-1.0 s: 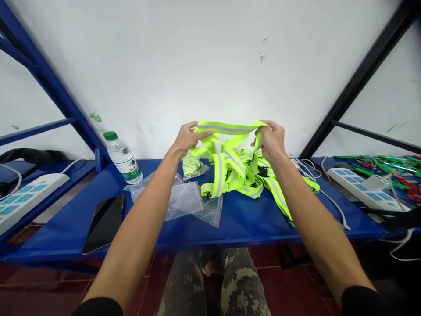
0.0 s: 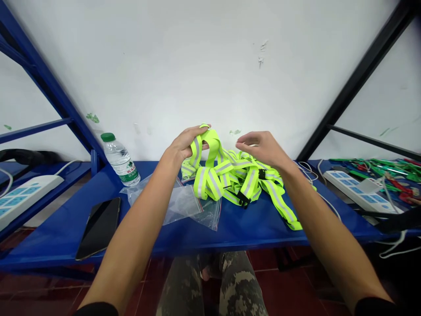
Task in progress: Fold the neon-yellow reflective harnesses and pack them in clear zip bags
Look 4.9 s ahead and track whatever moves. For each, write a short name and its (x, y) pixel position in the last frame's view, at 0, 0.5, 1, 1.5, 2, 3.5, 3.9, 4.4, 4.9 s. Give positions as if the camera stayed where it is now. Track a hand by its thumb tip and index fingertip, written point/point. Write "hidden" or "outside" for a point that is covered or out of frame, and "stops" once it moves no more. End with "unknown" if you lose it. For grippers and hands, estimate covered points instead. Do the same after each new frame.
neon-yellow reflective harness: (212, 165) (220, 159) (232, 155) (235, 163) (212, 168) (237, 160) (217, 165) (220, 160) (234, 157)
left hand: (211, 129)/(211, 129) (194, 122)/(191, 119) (200, 125)/(201, 126) (226, 162)/(217, 145) (219, 136)/(214, 137) (207, 138)/(207, 141) (204, 111)/(205, 109) (216, 115)/(211, 103) (226, 145)/(223, 128)
right hand: (234, 149)/(235, 148) (226, 162)/(227, 157) (255, 122)/(255, 125) (249, 126)/(250, 137) (225, 156)/(225, 138) unknown

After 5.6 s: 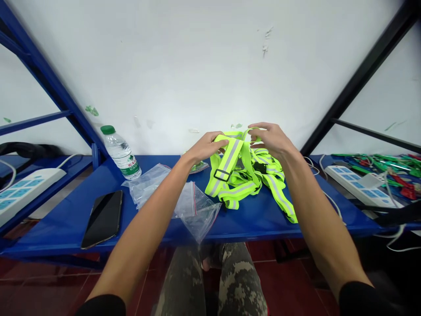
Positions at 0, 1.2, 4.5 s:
neon-yellow reflective harness: (230, 165) (241, 154) (235, 157)
left hand: (230, 142)/(228, 146) (209, 170)/(210, 172) (207, 134)/(202, 113)
right hand: (249, 133)/(250, 128) (306, 87)/(315, 79) (274, 137)/(272, 137)

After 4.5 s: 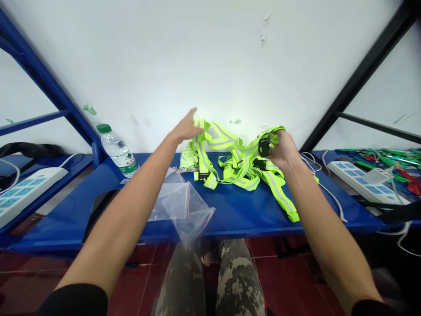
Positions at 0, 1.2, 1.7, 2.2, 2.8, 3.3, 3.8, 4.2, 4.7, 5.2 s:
neon-yellow reflective harness: (232, 154) (228, 165) (231, 167) (225, 172) (226, 168) (239, 133) (220, 175) (226, 160) (217, 175) (218, 175)
left hand: (204, 130)/(198, 109) (204, 143)/(201, 139) (193, 120)/(186, 122) (216, 141)/(209, 138) (219, 134)/(214, 140) (190, 130)/(194, 121) unknown
right hand: (272, 133)/(269, 132) (254, 150)/(267, 155) (299, 117)/(292, 126) (233, 149)/(231, 147) (224, 150)/(224, 148) (258, 95)/(265, 103) (221, 142)/(224, 145) (253, 111)/(259, 106) (225, 161)/(230, 160) (225, 166)/(227, 160)

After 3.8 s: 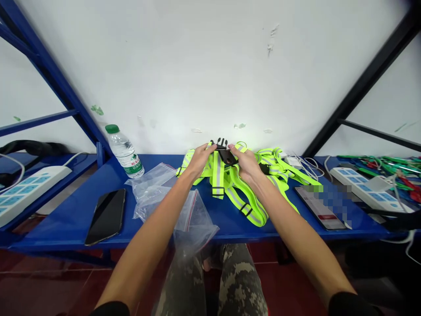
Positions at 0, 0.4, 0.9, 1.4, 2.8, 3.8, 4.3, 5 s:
neon-yellow reflective harness: (227, 177) (233, 162) (223, 178) (223, 178) (221, 178) (223, 175) (219, 166) (245, 143)
right hand: (228, 145)/(231, 147) (262, 115)/(267, 111) (231, 164)/(236, 163) (232, 168)/(233, 163) (238, 171)/(238, 170) (234, 169)/(230, 161) (227, 159)/(228, 144) (312, 102)/(302, 105)

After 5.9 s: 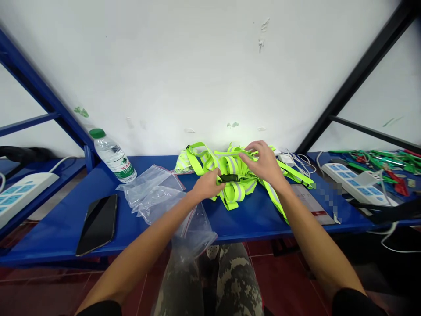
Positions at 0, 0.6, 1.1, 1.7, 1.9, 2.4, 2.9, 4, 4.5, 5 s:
neon-yellow reflective harness: (227, 174) (222, 161) (213, 163) (223, 163) (219, 173) (219, 162) (217, 158) (223, 153) (218, 165) (221, 103)
left hand: (225, 184)/(222, 175) (203, 135)/(208, 139) (197, 128)/(203, 128) (192, 129)/(199, 132) (200, 133)/(205, 135) (214, 138)/(217, 136) (201, 113)/(207, 113) (183, 141)/(185, 138) (181, 169)/(179, 168) (179, 83)/(177, 96)
right hand: (238, 157)/(243, 154) (247, 146)/(245, 133) (234, 151)/(244, 155) (251, 145)/(258, 145) (217, 202)/(235, 202) (237, 148)/(233, 156) unknown

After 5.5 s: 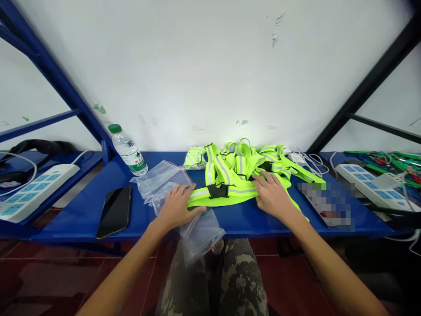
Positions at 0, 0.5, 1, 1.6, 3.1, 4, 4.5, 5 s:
left hand: (202, 207)/(197, 186) (187, 189)/(191, 182) (187, 174)/(178, 164) (218, 202)/(224, 196) (228, 206)/(230, 199) (221, 207)/(220, 203) (222, 209)/(222, 203) (226, 206)/(227, 202)
right hand: (259, 193)/(250, 184) (240, 199)/(236, 195) (222, 201)/(217, 196) (236, 205)/(232, 206) (261, 192)/(264, 196) (225, 201)/(217, 200) (231, 205)/(220, 204) (227, 162)/(229, 157)

